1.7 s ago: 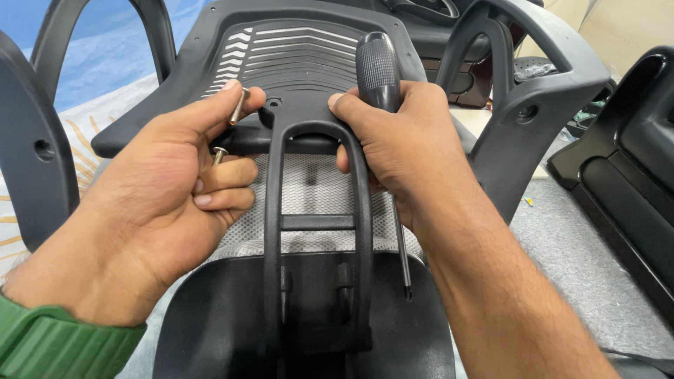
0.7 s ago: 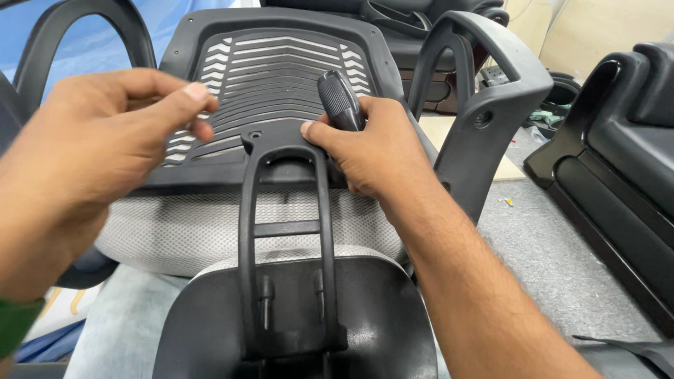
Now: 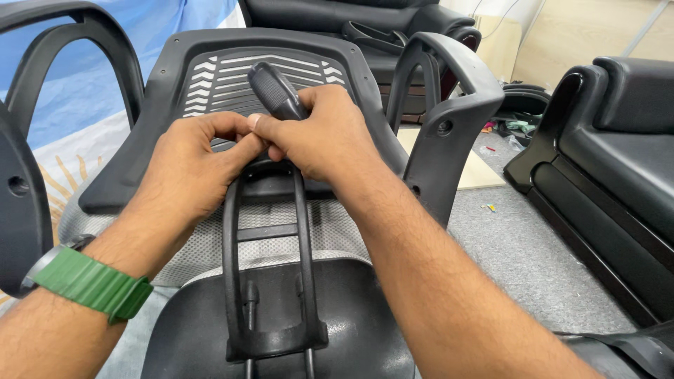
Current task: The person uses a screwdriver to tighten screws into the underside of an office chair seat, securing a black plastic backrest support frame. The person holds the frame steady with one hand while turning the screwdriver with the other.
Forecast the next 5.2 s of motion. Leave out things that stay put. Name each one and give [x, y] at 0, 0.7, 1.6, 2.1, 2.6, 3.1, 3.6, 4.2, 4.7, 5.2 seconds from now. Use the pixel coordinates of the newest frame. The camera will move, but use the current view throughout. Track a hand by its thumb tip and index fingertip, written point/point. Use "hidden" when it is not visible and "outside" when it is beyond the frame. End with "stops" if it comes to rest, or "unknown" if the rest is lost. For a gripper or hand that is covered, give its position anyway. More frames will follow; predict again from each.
black-handled screwdriver: [286, 102] [280, 97] [269, 88] [250, 84] [249, 82] [247, 86] [257, 85] [265, 100] [259, 105] [254, 99]
silver screw: hidden [198, 155] hidden hidden [190, 171] [185, 171] [183, 170] [188, 169] [193, 194] [198, 218]
left hand: [264, 134]/[264, 139] [257, 140]/[245, 131] [233, 145]/[228, 163] [224, 141]/[232, 157] [219, 133]/[216, 160] [222, 134]/[220, 150] [216, 135]/[217, 153] [217, 132]/[228, 149] [207, 147]/[226, 160] [222, 164]/[229, 190]
right hand: [257, 119]/[278, 134] [258, 125]/[267, 140] [248, 119]/[259, 130] [228, 116]/[245, 125] [226, 116]/[244, 125] [232, 122]/[249, 128] [227, 130]/[266, 120] [244, 141]/[292, 93] [240, 143]/[287, 133] [243, 141]/[285, 133]

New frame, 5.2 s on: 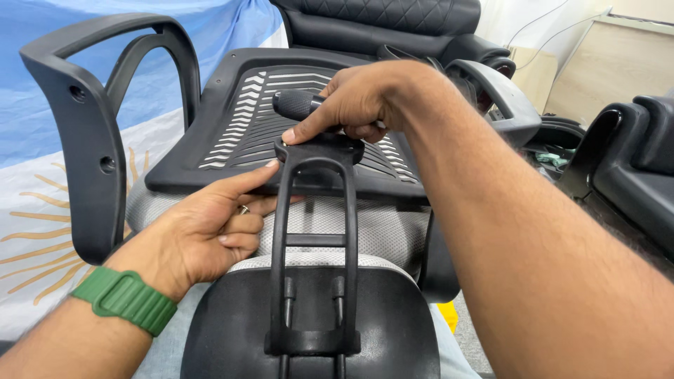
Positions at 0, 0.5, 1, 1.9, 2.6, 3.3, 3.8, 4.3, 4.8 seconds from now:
black-handled screwdriver: [305, 105] [301, 107] [309, 103] [310, 105] [300, 111] [296, 116] [300, 114] [336, 112] [328, 120]
black headrest with plastic support frame: [314, 277] [315, 274] [318, 276] [320, 274] [315, 275] [306, 274] [304, 277] [301, 271] [296, 271]
silver screw: [284, 144] [275, 146] [271, 147] [272, 148] hidden hidden hidden [286, 146] [286, 146]
silver screw: [243, 210] [240, 198] [240, 201] [241, 203] [250, 196] [251, 192] hidden hidden hidden
black slotted chair backrest: [300, 121] [289, 122] [282, 123] [277, 124] [281, 129] [301, 122] stops
left hand: [269, 162]/[273, 187] [264, 158]/[257, 174] [262, 160]/[258, 179] [264, 161]/[257, 179] [276, 139]/[271, 166] [278, 142]/[274, 172] [276, 141]/[268, 172] [276, 141]/[270, 169] [267, 145]/[257, 168]
right hand: [291, 142]/[329, 138] [291, 143]/[322, 141] [292, 144]/[327, 142] [292, 145]/[325, 146] [291, 143]/[320, 133] [290, 143]/[316, 105] [288, 143]/[315, 115] [311, 130]/[352, 121] [303, 140]/[324, 146]

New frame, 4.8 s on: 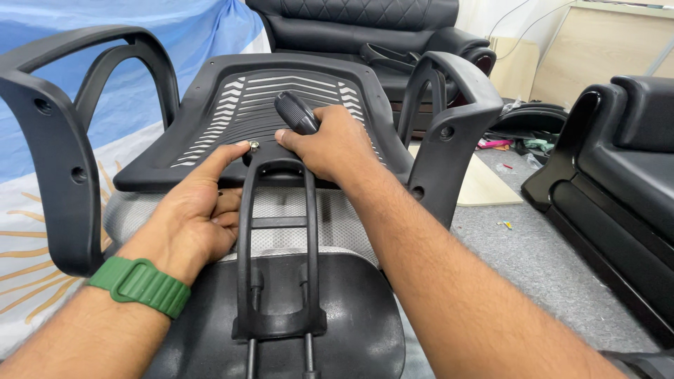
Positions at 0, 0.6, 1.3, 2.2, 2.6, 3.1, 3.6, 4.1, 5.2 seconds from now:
black-handled screwdriver: [301, 117] [307, 108] [347, 120] [331, 126] [336, 133] [331, 126] [325, 117] [325, 121] [340, 105]
left hand: [244, 144]/[237, 166] [245, 136]/[249, 157] [248, 130]/[252, 151] [237, 134]/[236, 157] [236, 133]/[238, 154] [239, 132]/[242, 151] [240, 134]/[246, 160] [250, 133]/[247, 159] [257, 138]/[262, 151]
right hand: [279, 137]/[301, 142] [285, 128]/[309, 136] [299, 127]/[325, 148] [295, 146]/[314, 160] [294, 144]/[312, 162] [297, 134]/[315, 158] [289, 141]/[316, 147] [293, 140]/[315, 151] [308, 62]/[309, 76]

